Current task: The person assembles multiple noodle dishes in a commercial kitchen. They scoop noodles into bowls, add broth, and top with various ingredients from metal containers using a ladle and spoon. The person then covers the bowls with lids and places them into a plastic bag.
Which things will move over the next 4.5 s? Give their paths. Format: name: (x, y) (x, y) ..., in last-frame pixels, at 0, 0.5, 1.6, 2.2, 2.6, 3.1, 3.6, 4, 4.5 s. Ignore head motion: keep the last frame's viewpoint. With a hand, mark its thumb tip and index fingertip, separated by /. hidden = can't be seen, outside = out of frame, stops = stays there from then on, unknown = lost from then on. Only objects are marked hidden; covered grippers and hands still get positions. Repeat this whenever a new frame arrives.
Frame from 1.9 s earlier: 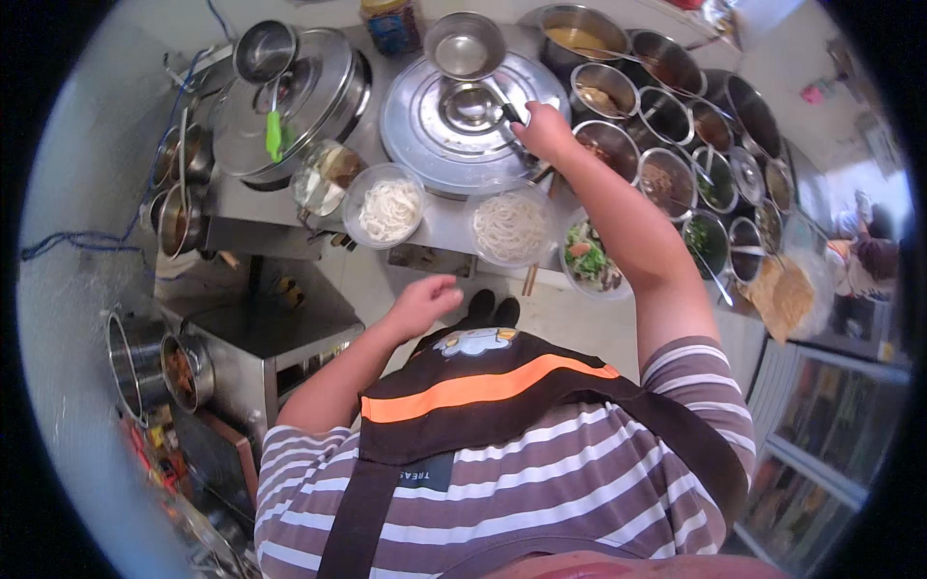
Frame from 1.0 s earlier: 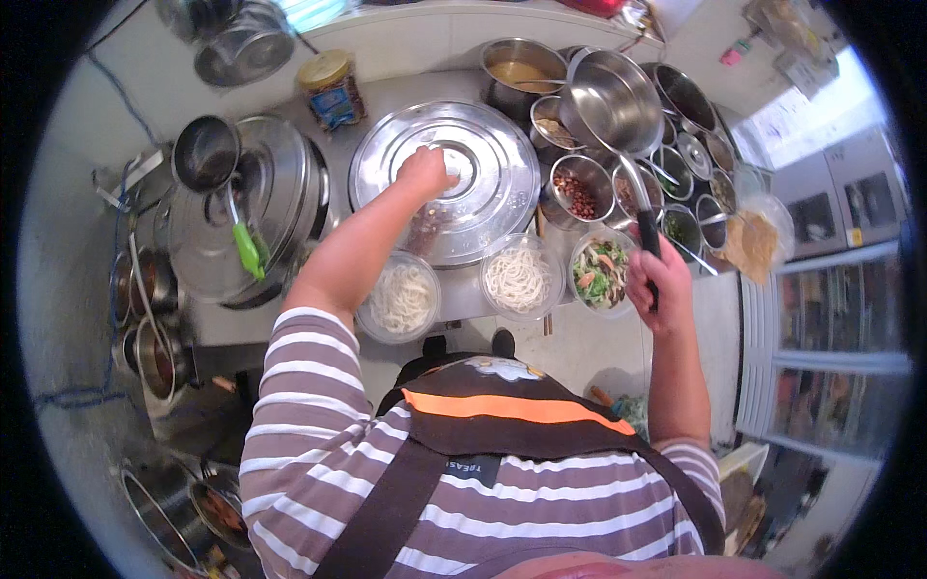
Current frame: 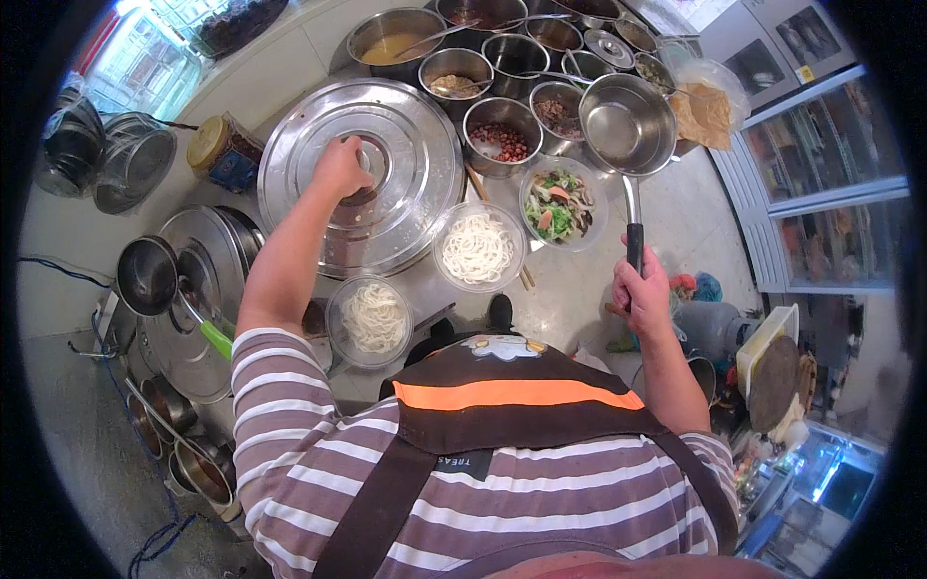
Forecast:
steel ladle pan with black handle: (629, 130) (550, 90) (370, 181) (413, 142) (568, 163) (614, 206) stops
large round steel pot lid: (361, 174) (331, 151) (271, 149) (303, 140) (329, 162) (329, 177) (353, 180) (355, 175) (367, 181)
left hand: (365, 179)/(357, 150) (309, 154)/(305, 124) (229, 133)/(225, 114) (279, 136)/(275, 110) (307, 157)/(304, 129) (327, 177)/(321, 151) (351, 178)/(345, 154) (357, 172)/(345, 154) (369, 184)/(356, 161)
right hand: (620, 266)/(622, 242) (587, 238)/(584, 210) (425, 207)/(434, 212) (531, 235)/(510, 217) (654, 316)/(637, 270) (662, 337)/(656, 298) (663, 330)/(657, 296) unknown

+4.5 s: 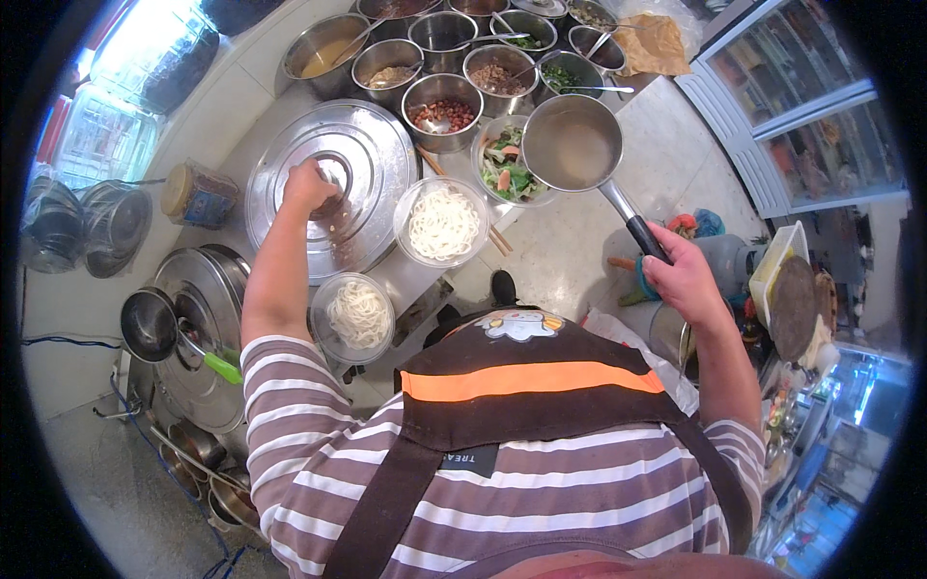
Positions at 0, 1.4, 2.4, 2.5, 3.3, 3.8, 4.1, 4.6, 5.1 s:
steel ladle pan with black handle: (575, 148) (566, 135) (562, 131) (562, 131) (579, 115) (573, 127) (576, 123) (574, 121) (546, 150)
left hand: (334, 190)/(318, 171) (462, 343)/(463, 314) (460, 344)/(463, 315) (460, 345)/(463, 315) (461, 372)/(459, 343) unknown
right hand: (648, 265)/(637, 230) (630, 243)/(621, 222) (632, 246)/(626, 217) (633, 246)/(626, 217) (656, 236)/(639, 207) (641, 219)/(625, 187) (641, 216)/(627, 189) (634, 214)/(625, 197) (631, 238)/(615, 218)

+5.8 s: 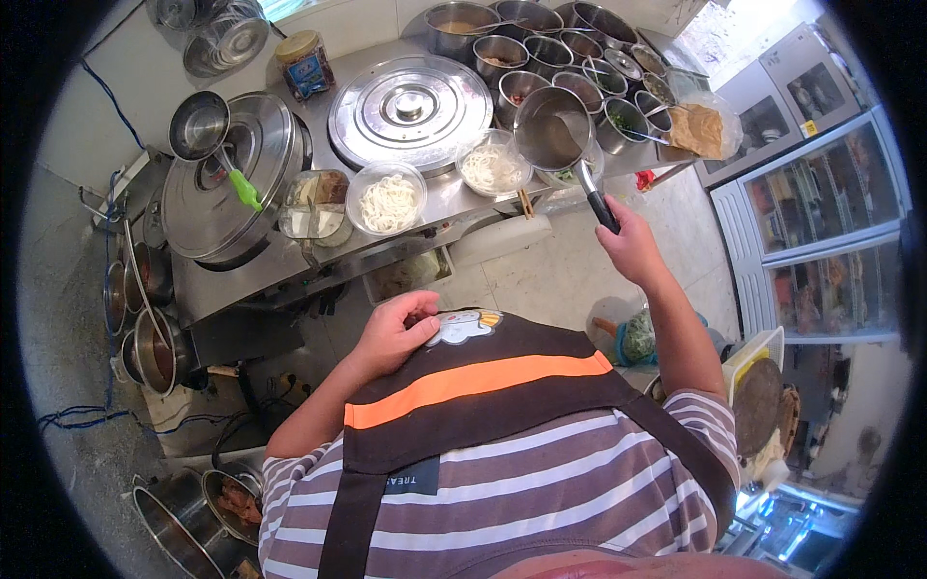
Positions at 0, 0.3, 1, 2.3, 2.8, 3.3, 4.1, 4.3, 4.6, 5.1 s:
steel ladle pan with black handle: (556, 132) (553, 131) (552, 129) (400, 141) (424, 119) (624, 118) (623, 173) (620, 160) (582, 98) (436, 97)
large round steel pot lid: (410, 111) (410, 111) (410, 111) (410, 111) (410, 111) (410, 111) (409, 115) (404, 104) (392, 90) (370, 68)
left hand: (433, 323)/(434, 300) (431, 324)/(433, 301) (432, 325)/(433, 301) (434, 330)/(429, 306) (460, 321)/(453, 299) (369, 125)/(356, 111) (414, 116)/(412, 94) (412, 104)/(412, 84) (389, 85)/(392, 65) (357, 45)/(370, 30)
right hand: (601, 228)/(602, 197) (600, 230)/(600, 198) (600, 228)/(600, 197) (523, 224)/(502, 187) (517, 211)/(507, 176) (634, 234)/(631, 218) (602, 276)/(608, 263) (601, 264)/(609, 249) (592, 209)/(603, 188) (471, 137)/(470, 139)

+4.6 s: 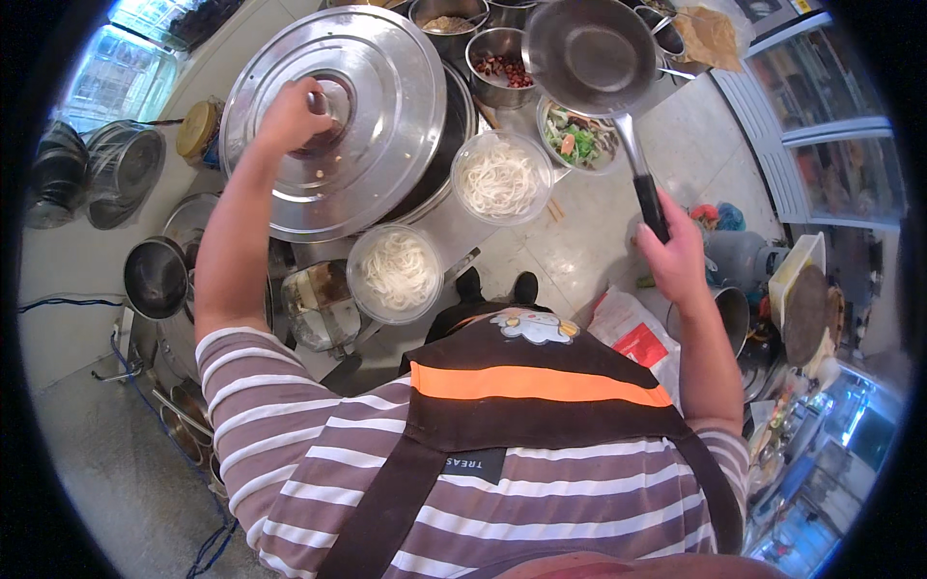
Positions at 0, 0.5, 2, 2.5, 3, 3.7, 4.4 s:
steel ladle pan with black handle: (594, 65) (393, 115) (604, 128) (603, 137) (571, 145) (560, 126) (558, 129)
large round steel pot lid: (333, 122) (291, 122) (344, 130) (362, 127) stops
left hand: (327, 119)/(317, 91) (257, 106)/(264, 75) (344, 131)/(347, 106) (361, 131)/(361, 104) (368, 129)/(368, 100) (440, 275)/(427, 241) (522, 386)/(520, 366)
right hand: (643, 228)/(649, 190) (461, 155)/(460, 155) (688, 293)/(680, 243) (673, 304)/(668, 256) (648, 292)/(653, 248) (654, 249)/(652, 200) (651, 227)/(646, 182)

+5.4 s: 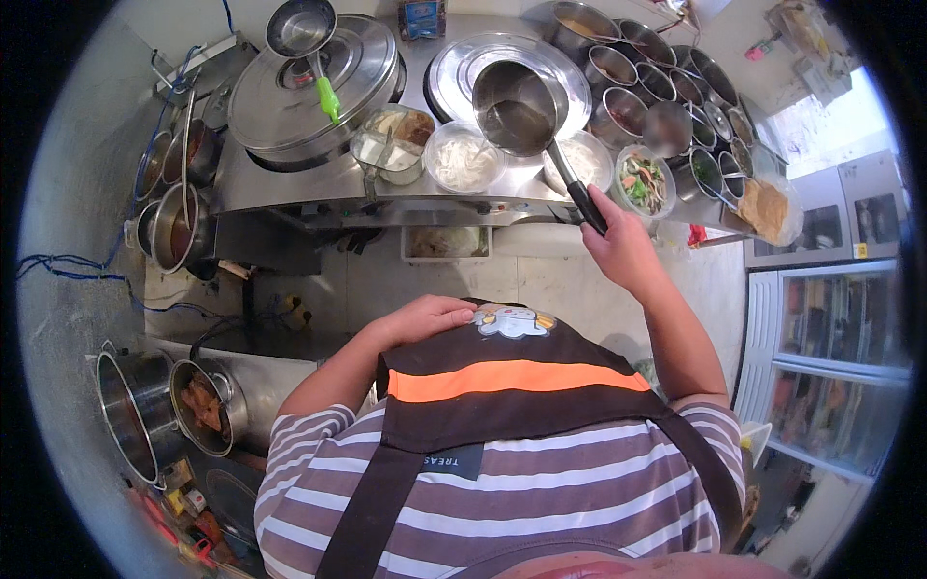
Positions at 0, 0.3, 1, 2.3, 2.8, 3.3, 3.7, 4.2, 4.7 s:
steel ladle pan with black handle: (519, 113) (511, 102) (526, 95) (497, 40) (470, 39) (500, 40) stops
left hand: (469, 315)/(473, 310) (464, 315)/(467, 309) (449, 291)/(456, 286) (422, 300)/(424, 302) (478, 277)/(481, 277) (546, 259)/(548, 264) (607, 251)/(601, 250) (689, 224)/(663, 197) (697, 212)/(683, 181)
right hand: (588, 229)/(593, 189) (584, 221)/(590, 179) (589, 217)/(597, 179) (497, 94)/(504, 93) (490, 123)/(491, 118) (731, 185)/(729, 177) (755, 209)/(751, 208) (709, 202)/(707, 188) (713, 188)/(707, 188)

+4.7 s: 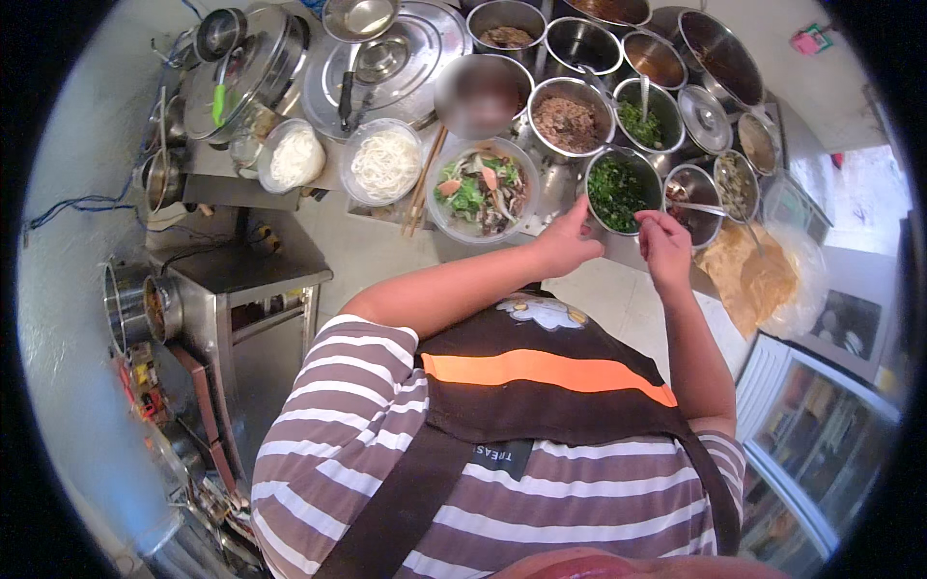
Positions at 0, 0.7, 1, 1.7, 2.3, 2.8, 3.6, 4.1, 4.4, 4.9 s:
small metal serving spoon: (632, 213) (507, 219) (610, 203) (523, 204) (656, 241) (656, 241) (656, 241) (656, 241) (656, 241) hidden
steel canister of pickled vegetables with spoon: (734, 185) (734, 185) (734, 185) (734, 185) (734, 185) (734, 185) (726, 185) (754, 193) (775, 190) (501, 201)
left hand: (596, 249)/(596, 197) (464, 286)/(473, 270) (448, 286)/(459, 268) (439, 280)/(454, 264) unknown
right hand: (644, 219)/(636, 217) (551, 236)/(542, 224) (626, 225)/(623, 214) (550, 254)/(545, 238) (727, 229)/(720, 235) (766, 216)/(762, 211) (733, 208)/(729, 210) (766, 220)/(759, 218) (793, 217)/(785, 218) (575, 163)/(568, 165)

